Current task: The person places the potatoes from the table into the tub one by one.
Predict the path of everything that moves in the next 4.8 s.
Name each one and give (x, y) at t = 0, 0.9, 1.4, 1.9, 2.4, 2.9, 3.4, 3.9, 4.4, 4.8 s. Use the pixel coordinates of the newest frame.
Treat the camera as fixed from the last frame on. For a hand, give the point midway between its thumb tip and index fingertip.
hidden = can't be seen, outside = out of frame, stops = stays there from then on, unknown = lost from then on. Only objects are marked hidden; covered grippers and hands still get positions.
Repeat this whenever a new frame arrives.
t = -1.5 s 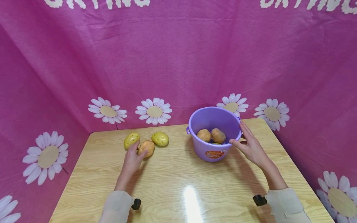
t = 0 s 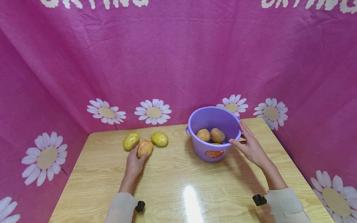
orange-brown potato: (145, 149) (142, 147) (138, 140) (136, 131) (134, 129) (138, 129) (147, 128) (161, 124) (176, 122) (187, 122)
left hand: (147, 147) (144, 145) (140, 139) (138, 130) (136, 128) (140, 128) (149, 126) (163, 123) (177, 121) (188, 121)

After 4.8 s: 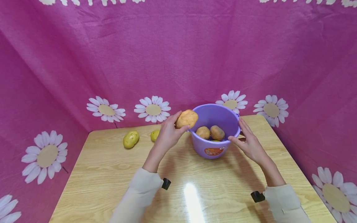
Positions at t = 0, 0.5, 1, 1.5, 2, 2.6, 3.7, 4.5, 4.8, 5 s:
orange-brown potato: (187, 120) (200, 122) (209, 124) (203, 133) stops
left hand: (187, 118) (200, 121) (209, 122) (210, 124) (206, 122) (186, 120) (148, 124) (128, 128) stops

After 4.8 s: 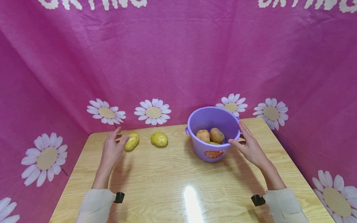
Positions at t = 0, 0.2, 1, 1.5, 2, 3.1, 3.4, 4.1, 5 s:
long yellow potato: (132, 142) (132, 142) (132, 142) (131, 141) (131, 141) (131, 142) (131, 142) (127, 135) (118, 124)
left hand: (129, 131) (129, 131) (129, 136) (132, 139) (133, 140) (134, 142) (134, 142) (131, 135) (121, 125)

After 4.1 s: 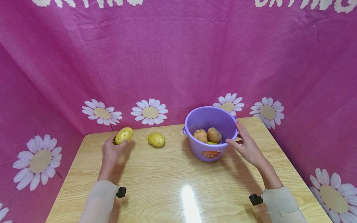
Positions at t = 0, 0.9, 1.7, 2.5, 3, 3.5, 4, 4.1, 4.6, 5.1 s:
long yellow potato: (124, 136) (115, 125) (116, 125) (136, 123) (150, 121) (165, 120) (180, 121) (184, 121) (201, 124) (214, 127)
left hand: (127, 135) (118, 125) (119, 125) (138, 122) (151, 120) (166, 120) (181, 121) (184, 121) (200, 123) (213, 126)

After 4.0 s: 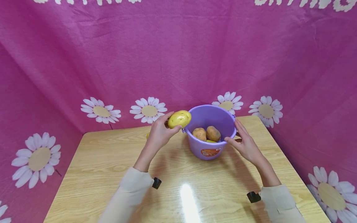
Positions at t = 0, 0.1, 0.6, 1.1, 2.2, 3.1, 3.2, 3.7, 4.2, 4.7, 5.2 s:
long yellow potato: (179, 120) (183, 120) (200, 122) (213, 126) (216, 137) stops
left hand: (180, 119) (183, 119) (199, 121) (211, 124) (210, 123) (170, 118) (167, 119) (154, 121) (153, 126) (154, 132) (154, 138)

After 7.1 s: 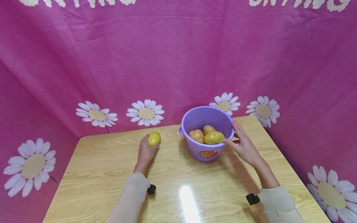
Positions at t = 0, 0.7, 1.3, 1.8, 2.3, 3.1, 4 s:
oval yellow potato: (154, 139) (153, 140) (151, 138) (149, 135) (147, 132) (143, 127) (156, 123)
left hand: (157, 138) (156, 138) (155, 136) (155, 133) (153, 130) (150, 123) (161, 120)

